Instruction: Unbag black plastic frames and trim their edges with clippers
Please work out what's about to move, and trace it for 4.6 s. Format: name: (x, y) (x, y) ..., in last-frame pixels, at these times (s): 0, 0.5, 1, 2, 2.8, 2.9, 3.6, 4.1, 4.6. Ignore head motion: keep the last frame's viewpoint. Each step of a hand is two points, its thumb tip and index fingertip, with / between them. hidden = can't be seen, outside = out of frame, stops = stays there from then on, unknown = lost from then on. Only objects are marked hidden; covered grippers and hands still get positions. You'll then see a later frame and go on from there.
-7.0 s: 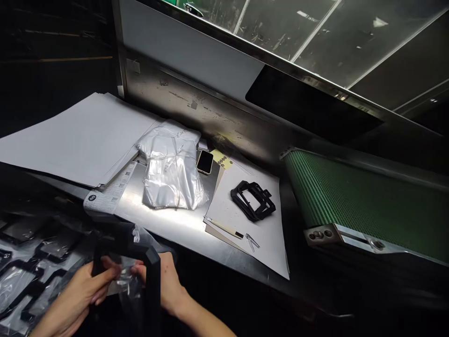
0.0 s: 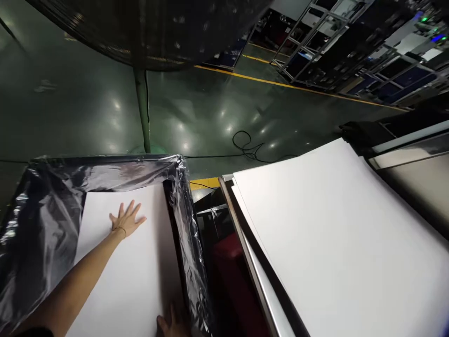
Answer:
large white paper sheet: (123, 262) (113, 272) stops
stack of white paper sheets: (337, 243) (337, 243) (337, 243) (353, 242) (354, 245) (364, 240) (363, 245) (367, 237) (357, 236)
left hand: (143, 219)/(141, 207) (176, 240)/(178, 226) unknown
right hand: (163, 324)/(168, 306) outside unknown

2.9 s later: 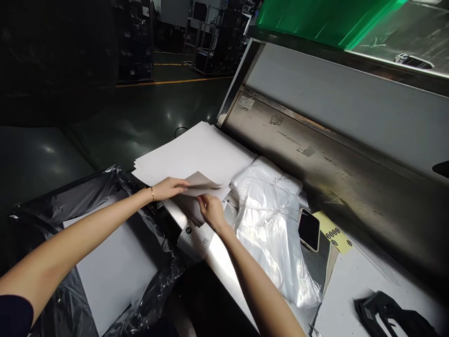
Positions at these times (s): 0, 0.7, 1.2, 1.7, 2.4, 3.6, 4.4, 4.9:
right hand: (194, 199)/(195, 197) (198, 213)/(200, 208) (208, 185)/(212, 184) (209, 220)/(203, 211) (215, 197)/(214, 193) (206, 203)/(205, 203) (205, 220)/(204, 215) (205, 206)/(205, 206)

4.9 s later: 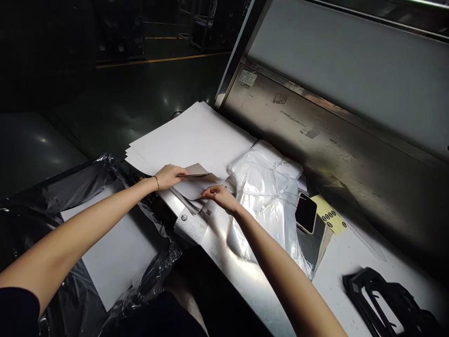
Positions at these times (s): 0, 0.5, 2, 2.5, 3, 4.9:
strip of printed labels: (193, 223) (190, 223) (198, 279) (213, 309) outside (212, 259)
left hand: (188, 179)/(188, 177) (191, 195)/(191, 184) (193, 298)/(196, 285) (207, 286)/(209, 292) outside (193, 199)/(198, 201)
right hand: (200, 192)/(201, 193) (203, 193)/(211, 186) (213, 284)/(206, 272) (236, 326)/(231, 298) (222, 327)/(222, 332) (215, 237)/(212, 235)

